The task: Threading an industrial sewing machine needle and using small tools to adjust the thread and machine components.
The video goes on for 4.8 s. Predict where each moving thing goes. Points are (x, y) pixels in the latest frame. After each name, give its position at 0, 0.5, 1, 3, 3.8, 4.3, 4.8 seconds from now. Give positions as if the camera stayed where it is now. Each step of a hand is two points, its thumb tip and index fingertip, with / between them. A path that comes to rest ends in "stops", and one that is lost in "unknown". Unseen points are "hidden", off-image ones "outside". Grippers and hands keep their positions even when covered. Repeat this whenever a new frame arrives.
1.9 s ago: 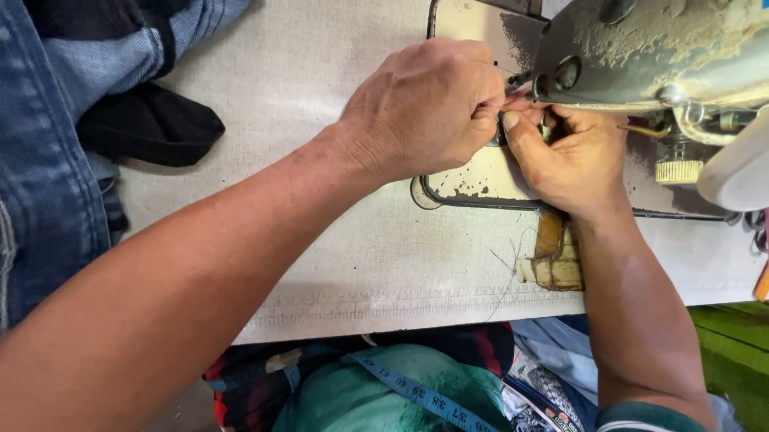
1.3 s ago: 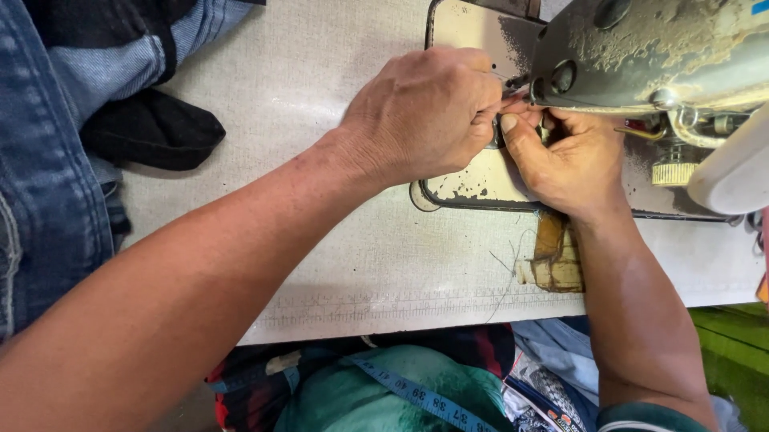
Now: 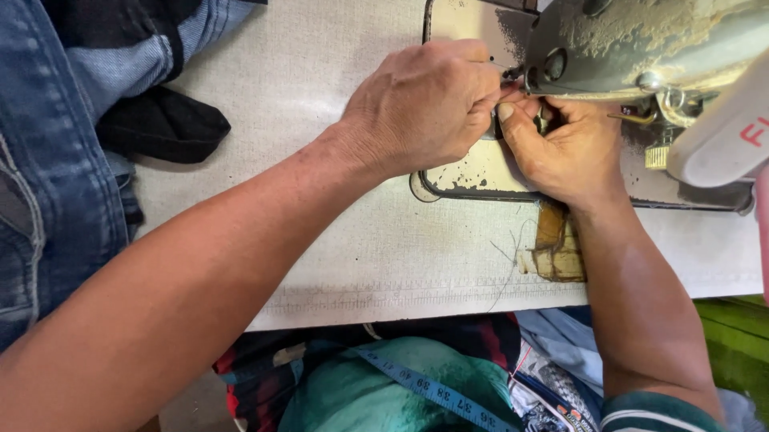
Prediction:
left hand: (465, 92)/(451, 117) (467, 83)/(459, 111) (469, 81)/(455, 110) (460, 78)/(451, 110) stops
right hand: (508, 106)/(506, 117) (508, 94)/(515, 101) (521, 88)/(516, 77) (523, 88)/(514, 79) (539, 91)/(510, 86) (548, 86)/(548, 90) (532, 90)/(514, 85)

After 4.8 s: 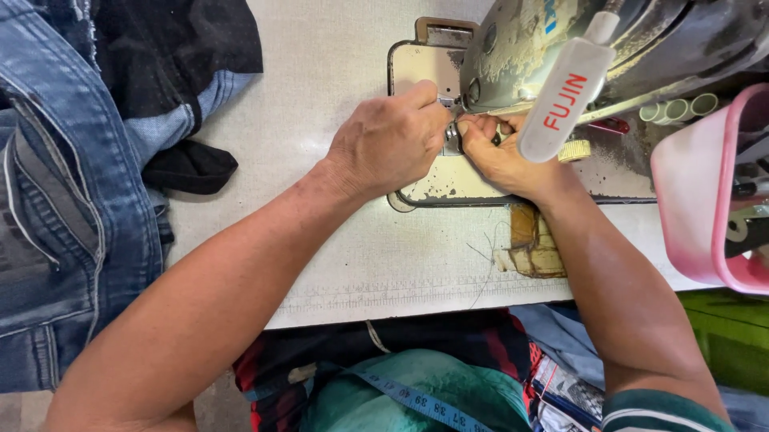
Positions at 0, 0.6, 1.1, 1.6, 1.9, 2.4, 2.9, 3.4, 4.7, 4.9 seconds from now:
left hand: (424, 117)/(419, 143) (436, 121)/(419, 145) (427, 127)/(436, 144) (431, 121)/(427, 142) (424, 126)/(420, 147) (426, 132)/(417, 151) (425, 137)/(422, 153) (417, 133)/(417, 152) stops
right hand: (497, 118)/(481, 115) (501, 113)/(496, 125) (465, 132)/(477, 134) (461, 135)/(474, 148) (469, 134)/(472, 133) (469, 129)/(476, 145) (472, 129)/(481, 152) (473, 134)/(487, 158) (473, 135)/(481, 153) (473, 137)/(481, 154)

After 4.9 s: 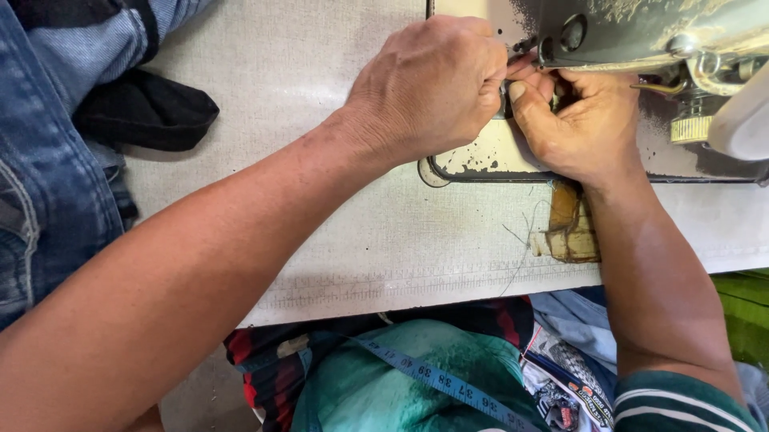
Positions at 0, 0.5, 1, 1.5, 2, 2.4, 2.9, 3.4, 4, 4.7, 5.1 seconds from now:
red thread snips: (671, 82) (671, 82) (671, 82) (671, 82) (671, 82) (671, 82) (671, 82) (642, 125) (608, 175) (609, 168) (562, 200)
thin sewing thread: hidden hidden hidden (499, 72) (505, 61) (515, 63) (512, 73) (512, 93) (519, 117) (525, 122) (544, 107)
left hand: (468, 74)/(459, 96) (468, 70)/(459, 93) (485, 62)/(474, 93) (485, 64)/(472, 84) (489, 64)/(491, 63) (497, 52)/(496, 68) (496, 54)/(487, 82) (494, 82)/(474, 109) (487, 96)/(489, 126) (493, 95)/(497, 125) (525, 98)/(513, 123)
right hand: (522, 84)/(529, 106) (521, 80)/(530, 106) (504, 69)/(523, 93) (504, 66)/(535, 113) (502, 67)/(518, 101) (516, 70)/(531, 111) (523, 82)/(520, 95) (614, 81)/(640, 54) (611, 143)/(635, 110) (592, 176)/(603, 168) (565, 174)/(538, 185)

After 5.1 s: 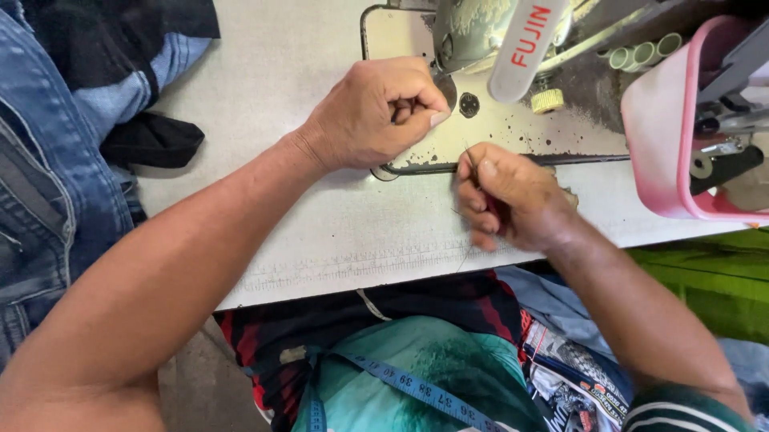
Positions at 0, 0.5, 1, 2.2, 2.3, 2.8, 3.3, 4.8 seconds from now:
red thread snips: (478, 182) (465, 173) (460, 166) (592, 99) stops
thin sewing thread: (453, 113) (448, 126) (446, 130) (423, 95) (425, 94) hidden hidden hidden
left hand: (439, 108)/(431, 127) (421, 115)/(423, 139) (433, 126)/(415, 137) (395, 88)/(386, 120) (395, 91)/(388, 120) (402, 89)/(391, 116) (399, 95)/(391, 118) (401, 97)/(396, 115)
right hand: (484, 163)/(469, 177) (477, 133)/(455, 168) (472, 126)/(445, 153) (476, 101)/(482, 91) (456, 99)/(462, 90) (447, 104)/(448, 100) stops

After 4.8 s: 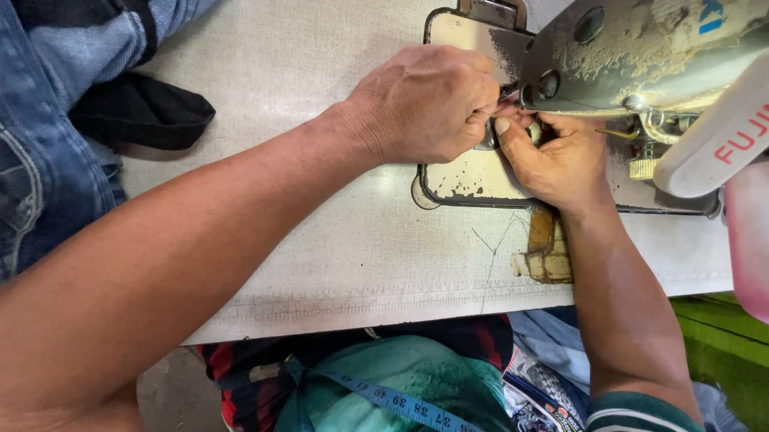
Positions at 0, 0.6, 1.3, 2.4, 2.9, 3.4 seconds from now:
left hand: (459, 102)/(451, 121) (462, 101)/(452, 121) (462, 98)/(450, 121) (476, 98)/(454, 118) (488, 102)/(475, 114) (483, 91)/(479, 109)
right hand: (504, 120)/(503, 115) (503, 121)/(503, 113) (503, 122)/(499, 118) (491, 115)/(505, 127) (507, 101)/(511, 99) (513, 107)/(540, 141)

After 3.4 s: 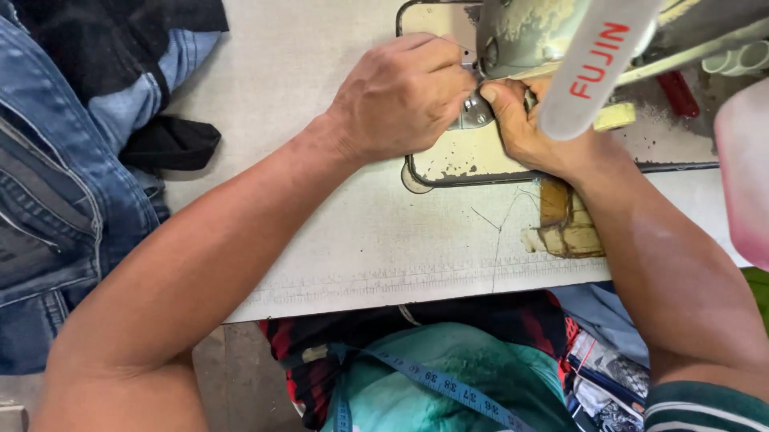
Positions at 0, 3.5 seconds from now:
left hand: (455, 77)/(456, 94) (439, 92)/(432, 118)
right hand: (514, 83)/(546, 113) (496, 97)/(527, 123)

